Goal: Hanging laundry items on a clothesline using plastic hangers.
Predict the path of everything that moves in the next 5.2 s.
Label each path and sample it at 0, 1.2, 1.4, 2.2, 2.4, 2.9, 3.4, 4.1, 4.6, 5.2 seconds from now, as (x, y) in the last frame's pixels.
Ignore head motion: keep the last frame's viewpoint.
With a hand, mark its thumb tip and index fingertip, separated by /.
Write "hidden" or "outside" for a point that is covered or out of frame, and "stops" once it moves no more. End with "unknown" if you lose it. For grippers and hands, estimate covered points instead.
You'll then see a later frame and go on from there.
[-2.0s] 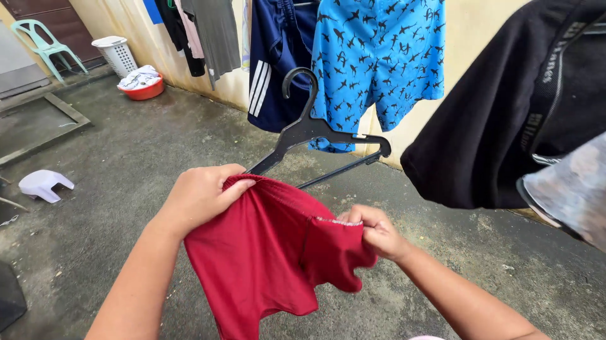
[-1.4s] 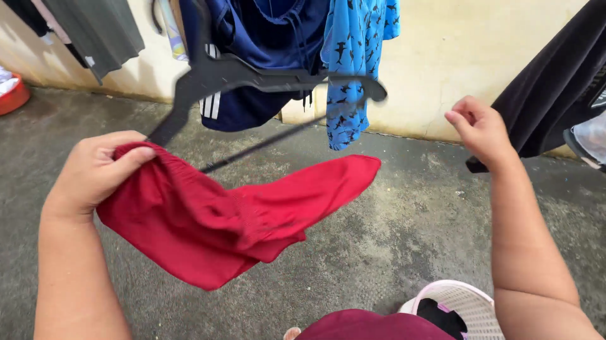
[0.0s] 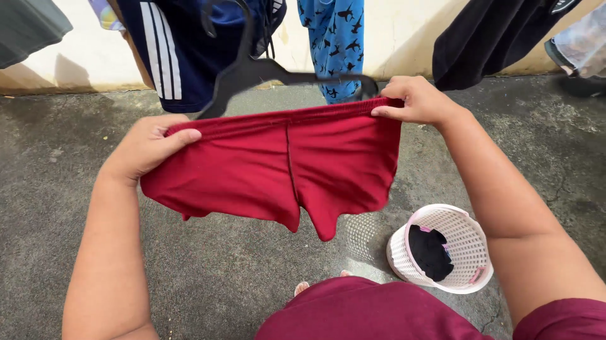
red shorts: (279, 165) (498, 169) (506, 110) (411, 7) outside stops
black plastic hanger: (256, 74) outside outside outside outside stops
blue shark-print shorts on hanger: (336, 42) (336, 42) outside outside outside outside outside outside outside outside
navy white-striped shorts on hanger: (189, 47) (189, 47) (189, 47) (189, 47) (189, 47) outside outside outside outside outside
left hand: (198, 136)/(200, 140) outside outside outside outside outside outside outside outside outside
right hand: (375, 113)/(391, 103) outside outside outside outside outside outside outside outside outside

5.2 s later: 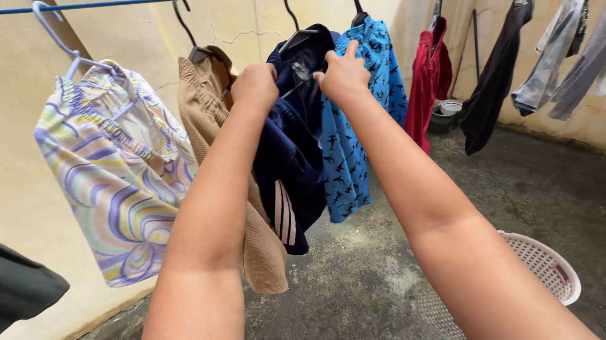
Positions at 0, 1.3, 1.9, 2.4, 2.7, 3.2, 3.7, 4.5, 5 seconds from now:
blue shark-print shorts on hanger: (358, 123) (379, 101) hidden hidden hidden hidden hidden hidden hidden
navy white-striped shorts on hanger: (294, 142) (354, 168) hidden hidden hidden hidden hidden hidden hidden
left hand: (268, 85)/(276, 79) (578, 85)/(578, 71) outside outside outside outside outside outside outside
right hand: (315, 76)/(328, 57) (582, 126)/(595, 106) outside outside outside outside outside outside outside

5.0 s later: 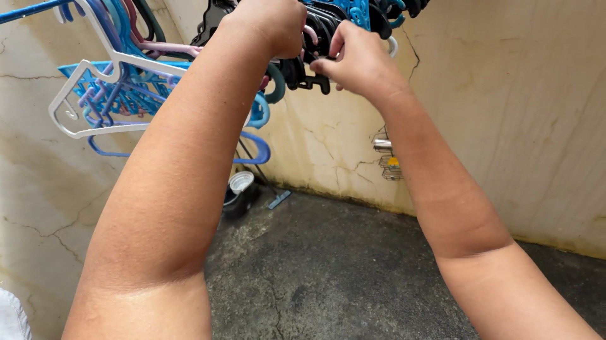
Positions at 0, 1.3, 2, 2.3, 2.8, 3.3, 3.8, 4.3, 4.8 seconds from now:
black hanger with heart cutouts: (317, 57) (357, 152) outside outside outside outside outside outside outside
left hand: (294, 52)/(292, 37) (301, 200)/(278, 169) outside outside outside outside outside outside outside
right hand: (320, 57)/(335, 51) (473, 163)/(476, 166) outside outside outside outside outside outside outside

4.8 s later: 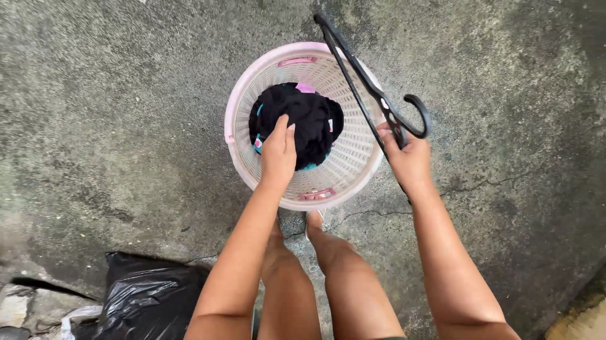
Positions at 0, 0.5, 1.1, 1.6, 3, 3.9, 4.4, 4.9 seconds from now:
black hanger with heart cutouts: (374, 99) (364, 90) hidden hidden hidden hidden hidden hidden
black briefs: (301, 125) (295, 105) outside outside hidden hidden hidden hidden
left hand: (293, 128)/(287, 117) (264, 95)/(243, 53) (253, 169)/(244, 147) outside unknown
right hand: (381, 133)/(381, 129) (347, 106)/(354, 93) outside outside unknown

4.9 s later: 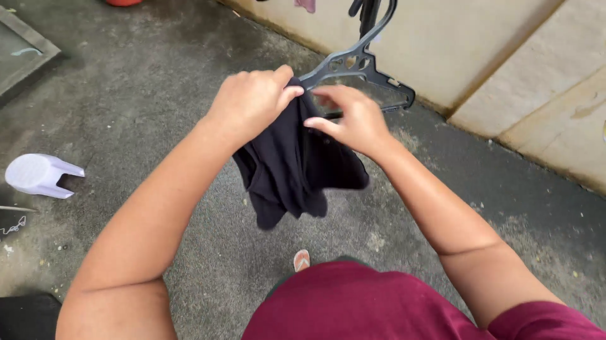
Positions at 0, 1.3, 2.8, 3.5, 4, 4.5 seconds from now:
black hanger with heart cutouts: (350, 71) (290, 39) outside outside hidden hidden
black briefs: (295, 165) (304, 128) outside outside hidden hidden
left hand: (299, 88)/(277, 83) (222, 66)/(220, 50) outside outside outside outside
right hand: (314, 116)/(326, 95) (371, 81)/(384, 68) outside outside outside outside

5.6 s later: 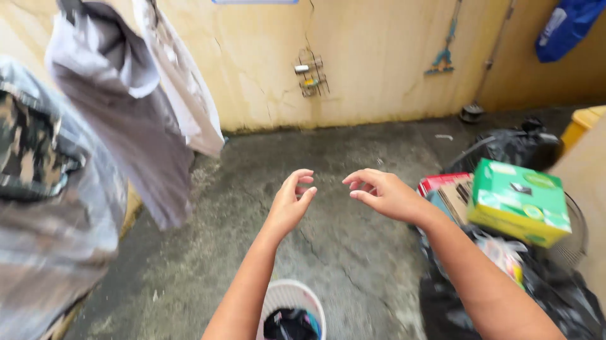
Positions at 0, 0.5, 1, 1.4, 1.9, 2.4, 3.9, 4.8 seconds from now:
plain black plastic hanger: hidden hidden hidden outside (301, 70) (278, 223) (239, 278) (237, 270)
black underwear with lettered waistband: (287, 326) (287, 326) (287, 326) (287, 326) (287, 326) (287, 326) (288, 306) (317, 312)
left hand: (314, 193)/(310, 175) (304, 64)/(298, 50) outside outside (269, 96)/(257, 96) (285, 313)/(283, 310) (287, 283)/(282, 288) (278, 293)/(276, 307)
right hand: (353, 197)/(346, 185) (327, 63)/(321, 59) unknown

